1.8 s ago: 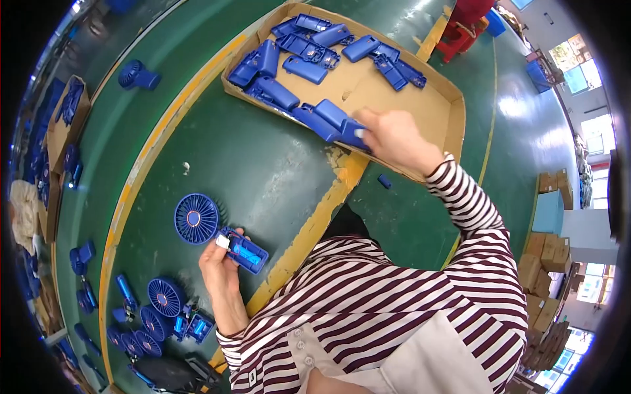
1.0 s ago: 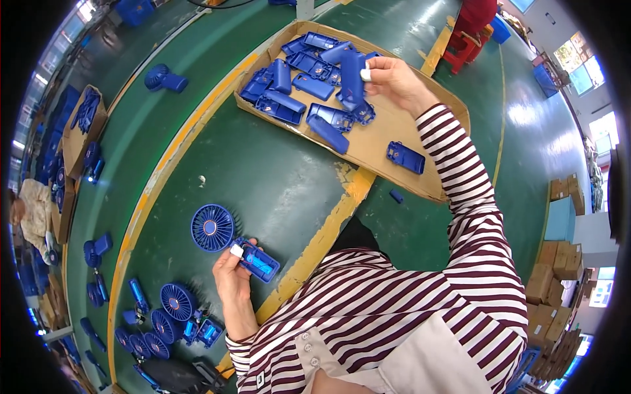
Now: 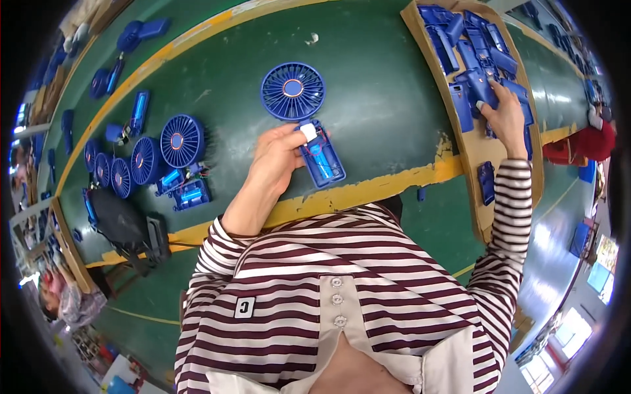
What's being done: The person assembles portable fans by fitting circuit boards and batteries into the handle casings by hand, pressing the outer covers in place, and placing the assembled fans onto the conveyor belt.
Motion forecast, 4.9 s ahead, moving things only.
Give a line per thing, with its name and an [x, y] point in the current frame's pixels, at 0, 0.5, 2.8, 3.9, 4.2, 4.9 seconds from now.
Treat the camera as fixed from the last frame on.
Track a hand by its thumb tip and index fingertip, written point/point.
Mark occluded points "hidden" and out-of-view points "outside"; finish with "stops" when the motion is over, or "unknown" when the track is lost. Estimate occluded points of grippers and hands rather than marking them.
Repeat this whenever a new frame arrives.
blue handheld fan: [301, 116] [306, 115] [308, 126] [307, 132] stops
blue handle front cover: [482, 89] [353, 156] [354, 109] stops
left hand: [307, 129]/[318, 129] [306, 128]/[319, 127] [317, 157]/[322, 139] [321, 169]/[323, 157] stops
right hand: [484, 105]/[491, 82] [355, 179]/[365, 136] [335, 149]/[321, 137] [329, 158]/[321, 146] [333, 157]/[320, 145] [334, 160]/[324, 147]

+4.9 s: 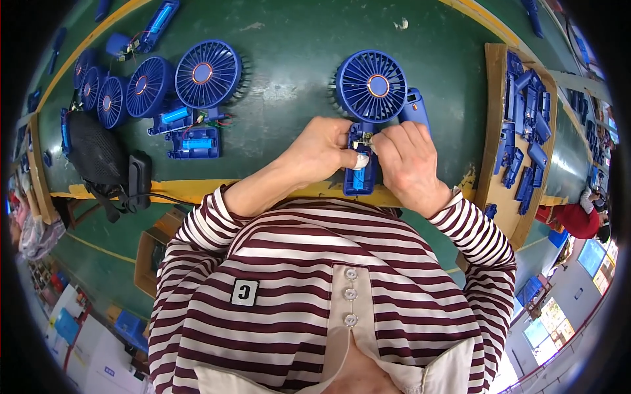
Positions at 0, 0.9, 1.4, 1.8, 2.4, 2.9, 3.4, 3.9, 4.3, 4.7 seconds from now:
blue handheld fan: [367, 117] [366, 116] [366, 112] [357, 116] [361, 115] [366, 115] [367, 118] [363, 117] [364, 115] [354, 121]
blue fan with wired open handle: hidden hidden hidden outside outside outside outside outside outside [241, 16]
left hand: [363, 160]/[367, 149] [364, 159]/[370, 145] [362, 158]/[370, 141] [354, 144]/[358, 140] [357, 138]/[359, 142] [354, 114]/[362, 128] [362, 135]/[364, 135] [359, 139]/[367, 137] [357, 136]/[366, 134] [354, 135]/[359, 131]
right hand: [381, 156]/[379, 139] [383, 154]/[380, 136] [382, 155]/[380, 134] [375, 159]/[375, 143] [375, 155]/[377, 144] [380, 150]/[380, 142] [381, 151]/[384, 144] outside outside [378, 49]/[394, 15]

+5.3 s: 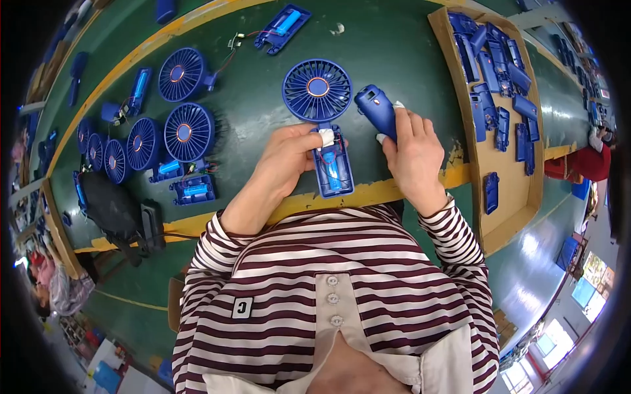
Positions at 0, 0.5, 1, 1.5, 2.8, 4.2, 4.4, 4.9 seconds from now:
blue handheld fan: [323, 120] [320, 112] [319, 113] [319, 111] [309, 93] [323, 70] [278, 9] outside
blue handle front cover: [380, 113] [379, 149] [336, 155] [336, 150] [338, 138] [342, 120] [306, 78] outside
left hand: [325, 133]/[336, 134] [325, 125]/[336, 124] [308, 105]/[335, 118] [324, 115]/[339, 120] [319, 113]/[332, 100] [330, 101]/[333, 85] [283, 59]/[299, 50] outside
right hand: [386, 140]/[398, 108] [379, 180]/[398, 135] [344, 184]/[354, 141] [340, 174]/[353, 132] [323, 146]/[330, 133] [323, 126]/[315, 116] [328, 76]/[310, 83] [321, 69]/[323, 60]

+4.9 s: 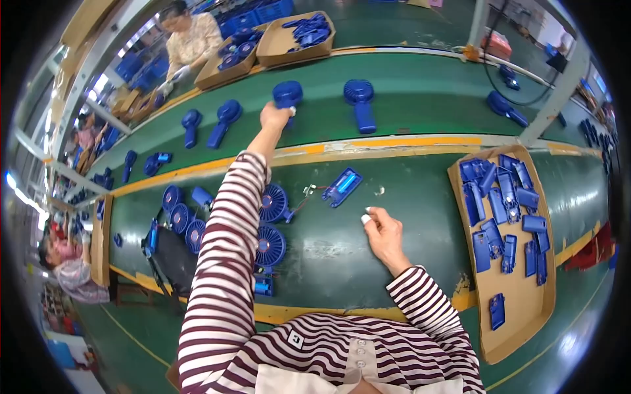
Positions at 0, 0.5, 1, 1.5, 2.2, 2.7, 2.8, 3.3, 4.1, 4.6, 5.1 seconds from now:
blue handheld fan: [287, 100] [291, 118] stops
blue handle front cover: [288, 115] [295, 130] stops
blue fan with wired open handle: [283, 202] [283, 202] [280, 193] [340, 257] [400, 251] [401, 238] [403, 235] [387, 248] [375, 252] [362, 244] [376, 264]
left hand: [291, 113]/[278, 109] [279, 176]/[266, 157] [286, 200]/[265, 172] [320, 233]/[358, 240] [339, 248]/[351, 226] [356, 265]/[348, 238] [361, 263]/[352, 243] [360, 265]/[363, 258] [372, 268]/[368, 266] [356, 247]/[363, 255] [366, 268]/[368, 277]
right hand: [365, 219]/[367, 211] [373, 211]/[371, 202] [369, 208]/[369, 199] [353, 281]/[367, 249] [432, 245]/[440, 223] [432, 214]/[434, 202] [436, 209]/[436, 198] [414, 214]/[409, 211] [389, 214]/[386, 214] [378, 267]/[381, 253] [365, 284]/[361, 270]

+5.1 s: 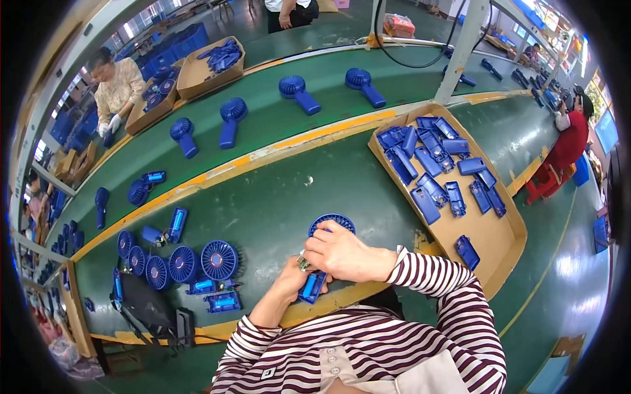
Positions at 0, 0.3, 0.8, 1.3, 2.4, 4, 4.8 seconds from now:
blue fan with wired open handle: [325, 246] [322, 248] [308, 239] [295, 232] [301, 238] [308, 248] [313, 249]
left hand: [319, 256]/[325, 264] [320, 258]/[326, 267] [300, 243]/[313, 244] [296, 243]/[307, 240] [291, 240]/[306, 239] [300, 254]/[313, 255] [321, 262]/[327, 257]
right hand: [322, 269]/[313, 256] [323, 268]/[313, 259] [323, 269]/[319, 260] [321, 266]/[320, 262] [320, 250]/[315, 243] [325, 266]/[325, 261] [331, 269]/[327, 263]

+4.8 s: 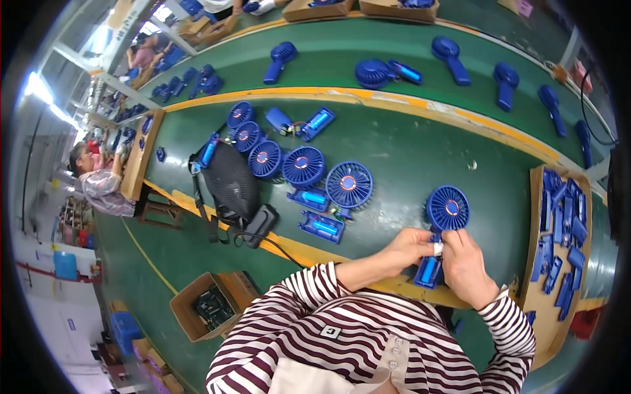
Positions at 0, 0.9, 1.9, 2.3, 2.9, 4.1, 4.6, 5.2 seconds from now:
blue fan with wired open handle: [442, 229] [445, 223] [446, 223] [447, 225] [447, 221] [432, 212] [444, 214] [442, 222]
left hand: [439, 246]/[445, 244] [441, 239]/[447, 239] [440, 236]/[446, 241] [441, 236]/[442, 245] [439, 221]/[444, 231] [427, 224]/[434, 220] [434, 225]/[441, 225] [436, 238]/[443, 233]
right hand: [446, 260]/[447, 252] [449, 253]/[449, 246] [451, 249]/[452, 246] [452, 251]/[452, 248] [452, 248]/[454, 245] [419, 269]/[434, 237] [457, 243]/[461, 219] [469, 101]/[486, 77]

